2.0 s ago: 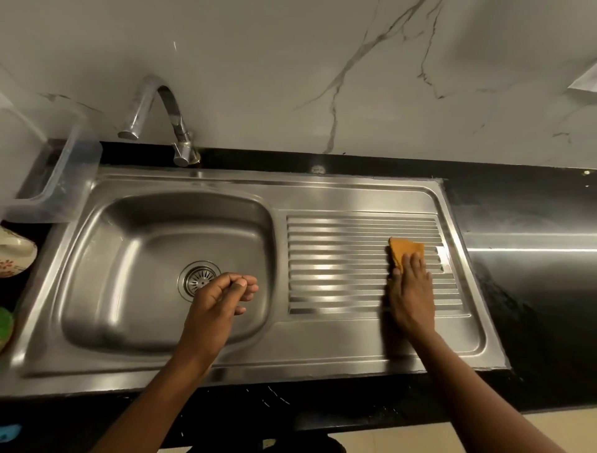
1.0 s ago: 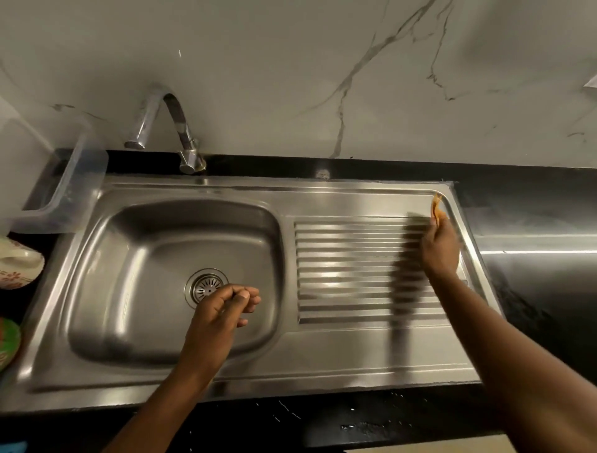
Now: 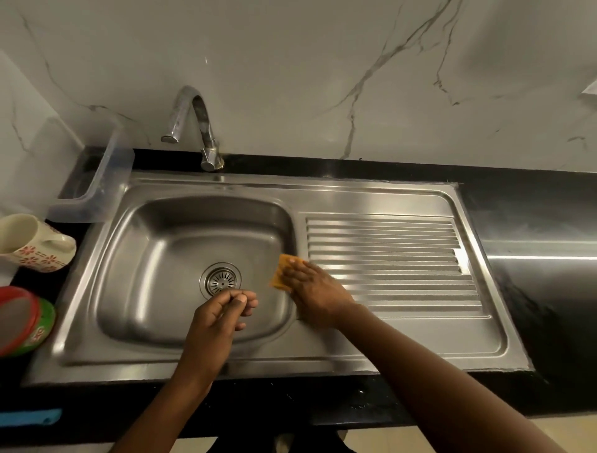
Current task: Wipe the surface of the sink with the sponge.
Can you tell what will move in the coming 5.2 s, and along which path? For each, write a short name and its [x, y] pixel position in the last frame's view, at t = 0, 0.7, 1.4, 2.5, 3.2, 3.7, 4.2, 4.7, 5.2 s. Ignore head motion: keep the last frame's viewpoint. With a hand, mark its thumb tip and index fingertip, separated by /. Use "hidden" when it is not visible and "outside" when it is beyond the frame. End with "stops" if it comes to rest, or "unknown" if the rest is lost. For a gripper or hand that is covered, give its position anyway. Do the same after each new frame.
orange sponge cloth: [285, 271] [363, 284] [357, 262] [361, 367] [186, 376] [120, 321] [265, 344] [155, 369] [88, 331]
left hand: [241, 299]/[254, 296] [233, 309]/[244, 309] [212, 310]/[229, 307] [193, 348]/[212, 344] [67, 351]/[93, 343] [31, 330]/[54, 323] [58, 312]/[83, 306] [28, 316]/[53, 309] outside/[3, 289]
right hand: [288, 289]/[284, 275] [374, 275]/[363, 263] [344, 276]/[359, 249] [383, 413]/[362, 359] [159, 431]/[178, 362] [110, 324]/[141, 317] [254, 356]/[250, 328] [147, 370]/[153, 330] [92, 330]/[100, 328]

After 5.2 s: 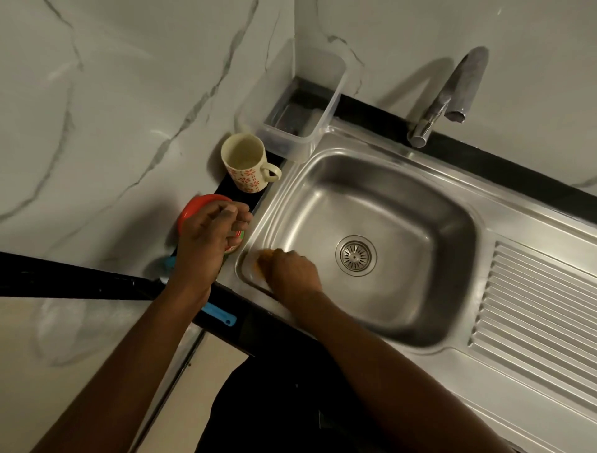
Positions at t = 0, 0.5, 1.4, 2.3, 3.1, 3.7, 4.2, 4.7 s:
orange sponge cloth: [263, 261] [249, 280] [281, 207] [378, 146] [297, 178] [346, 132] [315, 155] [274, 243]
clear plastic container: [294, 105] [294, 105] [294, 105] [296, 96] [303, 86] [302, 77] [303, 77] [298, 92]
left hand: [230, 208]/[243, 210] [228, 207]/[242, 207] [253, 186]/[268, 189] [312, 140]/[303, 138] [312, 127]/[306, 123] [309, 122]/[302, 124] [312, 123]/[305, 122] [307, 141]/[301, 139]
right hand: [268, 262]/[270, 261] [257, 303]/[240, 281] [277, 232]/[272, 204] [367, 165]/[380, 136] [298, 196]/[292, 171] [344, 150]/[353, 123] [302, 180]/[290, 166] [290, 260]/[277, 245]

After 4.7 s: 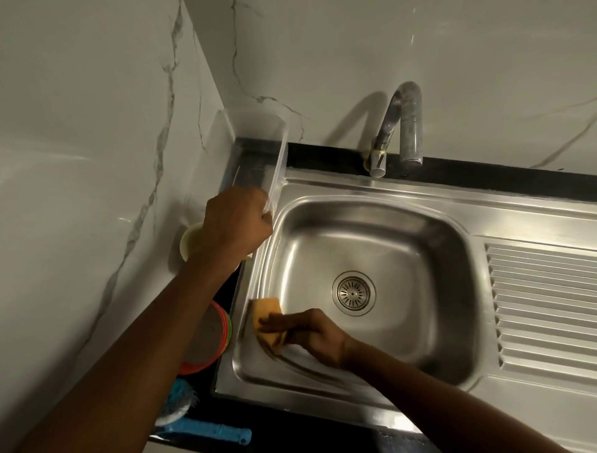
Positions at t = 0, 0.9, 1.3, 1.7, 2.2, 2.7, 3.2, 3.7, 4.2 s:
orange sponge cloth: [267, 323] [283, 251] [273, 327] [300, 287] [276, 323] [299, 353] hidden hidden hidden
clear plastic container: [243, 163] [240, 176] stops
left hand: [268, 210]/[261, 209] [247, 262]/[254, 243] [253, 277]/[269, 259] [254, 291]/[268, 271] [256, 320]/[275, 303] [282, 330]/[302, 312] [291, 328]/[309, 310] [282, 324]/[299, 307] [318, 333]/[337, 316]
right hand: [289, 336]/[270, 324] [288, 237]/[272, 254] [274, 324]/[276, 335] [311, 277]/[302, 287] [278, 328]/[275, 332] [299, 350]/[303, 357] [404, 372]/[407, 371] [293, 349]/[295, 360] [417, 387]/[431, 375]

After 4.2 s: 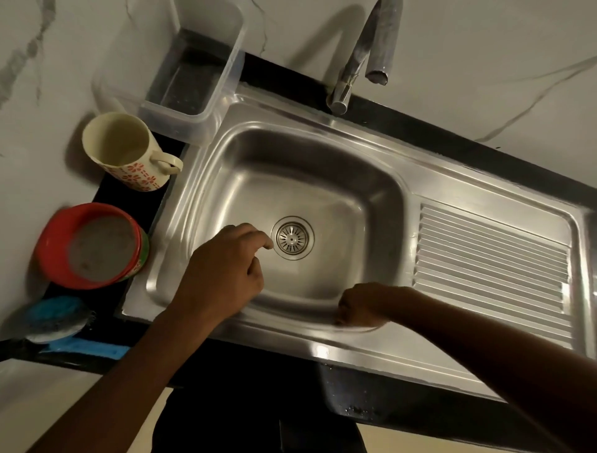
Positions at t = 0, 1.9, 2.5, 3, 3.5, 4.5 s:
orange sponge cloth: hidden hidden hidden [349, 195] [319, 183] [314, 300]
left hand: [247, 261]/[271, 246] [253, 270]/[277, 255] [246, 268]/[267, 249] [256, 270]/[278, 252] [244, 264]/[266, 252] [240, 256]/[263, 242]
right hand: [336, 323]/[350, 315] [382, 275]/[385, 267] unknown

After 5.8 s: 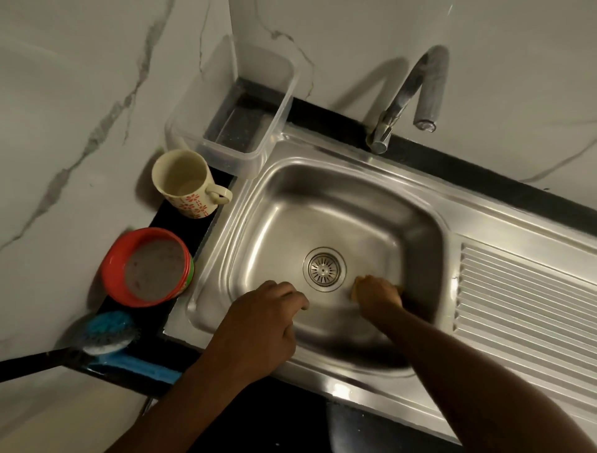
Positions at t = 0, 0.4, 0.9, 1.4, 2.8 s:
orange sponge cloth: [355, 290] [345, 280] [361, 260] [355, 270] [225, 97]
left hand: [285, 320]/[310, 302] [304, 310]/[319, 294] [344, 266]/[332, 221] [351, 240]/[334, 227] [176, 145]/[177, 135]
right hand: [359, 297]/[359, 292] [359, 297]/[349, 288] [383, 261]/[363, 271] [383, 196]/[366, 180] [235, 74]/[229, 68]

